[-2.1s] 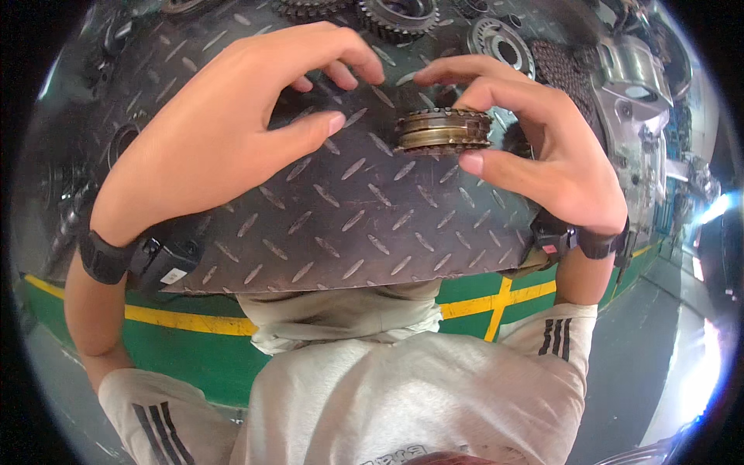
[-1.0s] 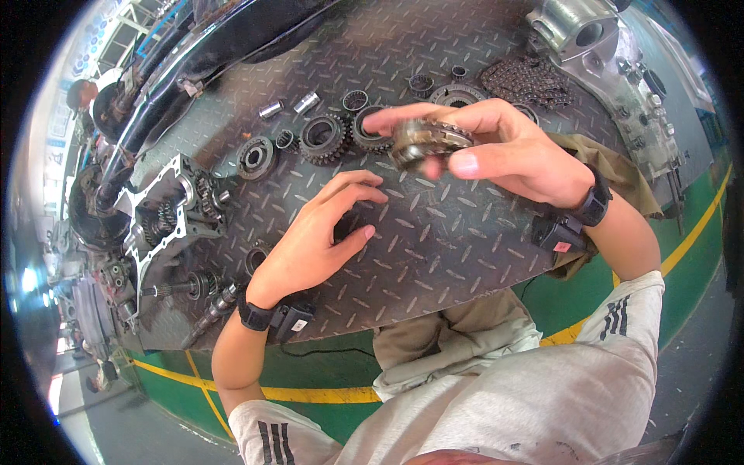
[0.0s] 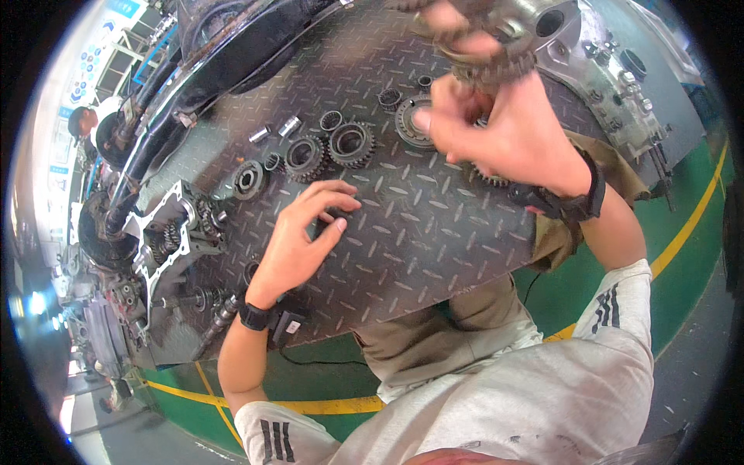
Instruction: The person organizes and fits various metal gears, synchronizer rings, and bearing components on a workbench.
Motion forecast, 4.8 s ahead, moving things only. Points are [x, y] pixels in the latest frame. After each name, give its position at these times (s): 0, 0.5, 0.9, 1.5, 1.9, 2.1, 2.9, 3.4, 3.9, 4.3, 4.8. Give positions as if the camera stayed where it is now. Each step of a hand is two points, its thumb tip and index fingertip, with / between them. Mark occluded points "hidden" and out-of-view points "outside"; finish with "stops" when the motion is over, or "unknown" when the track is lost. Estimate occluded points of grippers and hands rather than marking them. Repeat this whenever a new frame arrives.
small bronze synchronizer ring: [494, 66] [496, 96] [497, 70] [429, 186] [447, 182] [444, 186] [422, 206] [422, 203] [418, 206] [418, 193] [413, 191]
small bronze synchronizer ring: hidden hidden hidden hidden hidden hidden [412, 172] [404, 172] [394, 167] [393, 160] [384, 178]
large brass synchronizer ring: hidden hidden hidden hidden hidden hidden [402, 190] [402, 189] [387, 188] stops
large bronze synchronizer ring: hidden hidden hidden hidden hidden hidden [408, 203] [409, 201] [396, 203] stops
left hand: [341, 222]/[353, 203] [338, 221]/[353, 207] [346, 219]/[360, 206] [353, 222]/[354, 197] [368, 219]/[366, 195] [366, 217]/[363, 192] [335, 234]/[350, 208] [325, 237]/[350, 199] [328, 238]/[352, 201] [333, 237]/[353, 198] [345, 251]/[365, 210]
right hand: [426, 137]/[397, 51] [431, 113]/[405, 15] [423, 107]/[395, 10] [421, 247]/[430, 231] [461, 206]/[456, 192] [449, 193]/[442, 178] [430, 193]/[440, 185] [432, 184]/[415, 161] [423, 193]/[413, 171] [416, 183]/[411, 158] [416, 179]/[401, 162]

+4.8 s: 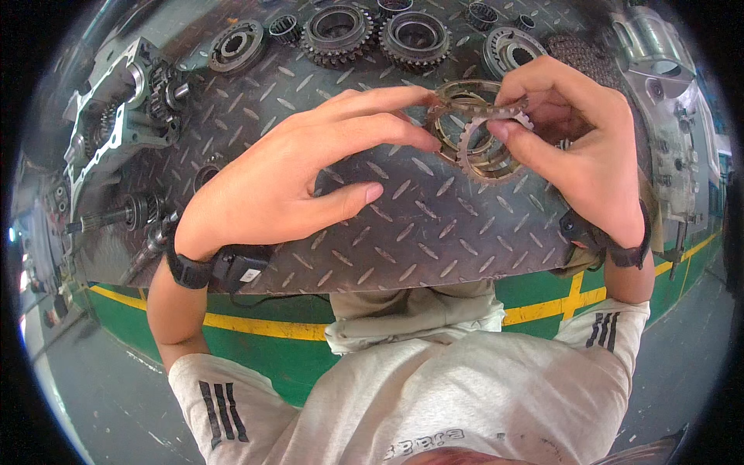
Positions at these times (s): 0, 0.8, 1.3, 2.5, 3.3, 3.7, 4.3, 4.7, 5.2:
small bronze synchronizer ring: [494, 139] [513, 76] [478, 118] [500, 90] [504, 101] [502, 102] [505, 111] [504, 112] [460, 122]
small bronze synchronizer ring: [465, 105] [393, 98] [401, 117] [322, 112] [329, 121] [339, 132] stops
large brass synchronizer ring: [467, 119] [410, 122] stops
large bronze synchronizer ring: [484, 146] [479, 123] stops
left hand: [366, 183]/[417, 135] [330, 140]/[358, 130] [351, 192]/[391, 166] [324, 148]/[340, 101] [338, 150]/[355, 101] [329, 158]/[365, 109] [330, 156]/[370, 102] [331, 156]/[370, 97] [368, 218]/[404, 136]
right hand: [500, 126]/[498, 96] [535, 99]/[532, 71] [488, 139]/[490, 109] [501, 114]/[530, 121] [509, 129]/[541, 135] [508, 129]/[536, 136] [521, 128]/[545, 132] [520, 129]/[542, 133] [493, 156]/[481, 140]

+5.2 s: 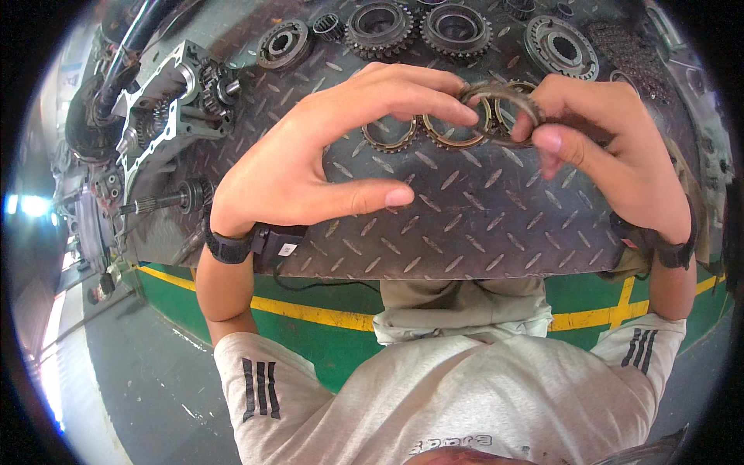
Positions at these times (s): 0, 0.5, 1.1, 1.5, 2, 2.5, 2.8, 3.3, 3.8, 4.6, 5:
small bronze synchronizer ring: [501, 113] [329, 101] [327, 121] [322, 128] [325, 131] [329, 140] [332, 139] stops
left hand: [412, 206]/[447, 127] [310, 88]/[314, 76] [313, 99]/[317, 79] [312, 105]/[303, 90] [335, 109]/[330, 87] [330, 110]/[322, 99] [333, 109]/[326, 97] [339, 111]/[329, 99] [327, 66]/[318, 58] [328, 93]/[327, 68] [330, 105]/[328, 79]
right hand: [535, 148]/[525, 132] [553, 153]/[517, 72] [552, 126]/[525, 82] [551, 125]/[526, 82] [559, 120]/[542, 84] [558, 123]/[541, 93] [557, 121]/[541, 93] [558, 117]/[544, 94] [627, 85]/[613, 54] [615, 92]/[628, 83] [622, 90]/[628, 76]

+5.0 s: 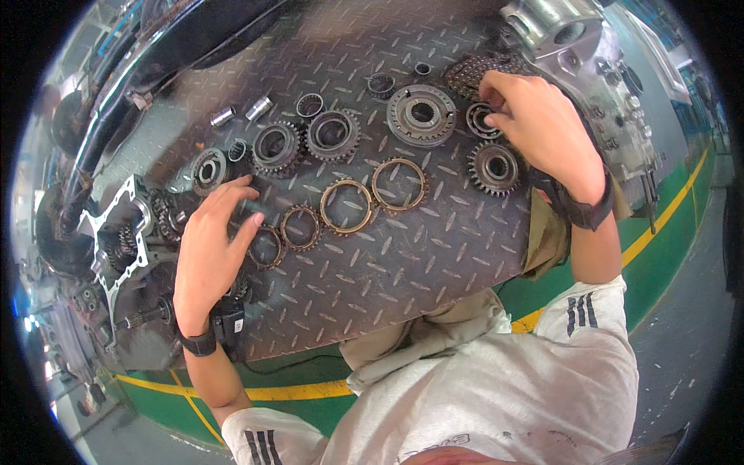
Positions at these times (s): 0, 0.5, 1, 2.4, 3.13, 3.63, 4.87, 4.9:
small needle roller bearing: [422, 70] [422, 70] [422, 71] [422, 107] [497, 137] [497, 165] stops
right hand: [491, 113]/[494, 97] [521, 65]/[512, 47] [444, 76]/[429, 65] [442, 117]/[434, 103] [518, 144]/[512, 129] [509, 171]/[511, 154] [518, 174]/[514, 160] [520, 171]/[516, 157]

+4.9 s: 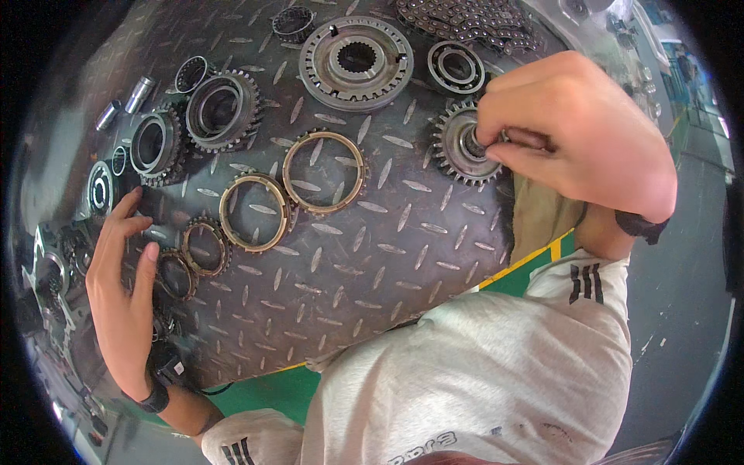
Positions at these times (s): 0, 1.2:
small needle roller bearing: [481, 138] [322, 76]
left hand: [144, 247]/[137, 226] [160, 242]/[146, 222]
right hand: [505, 146]/[501, 128] [328, 82]/[311, 61]

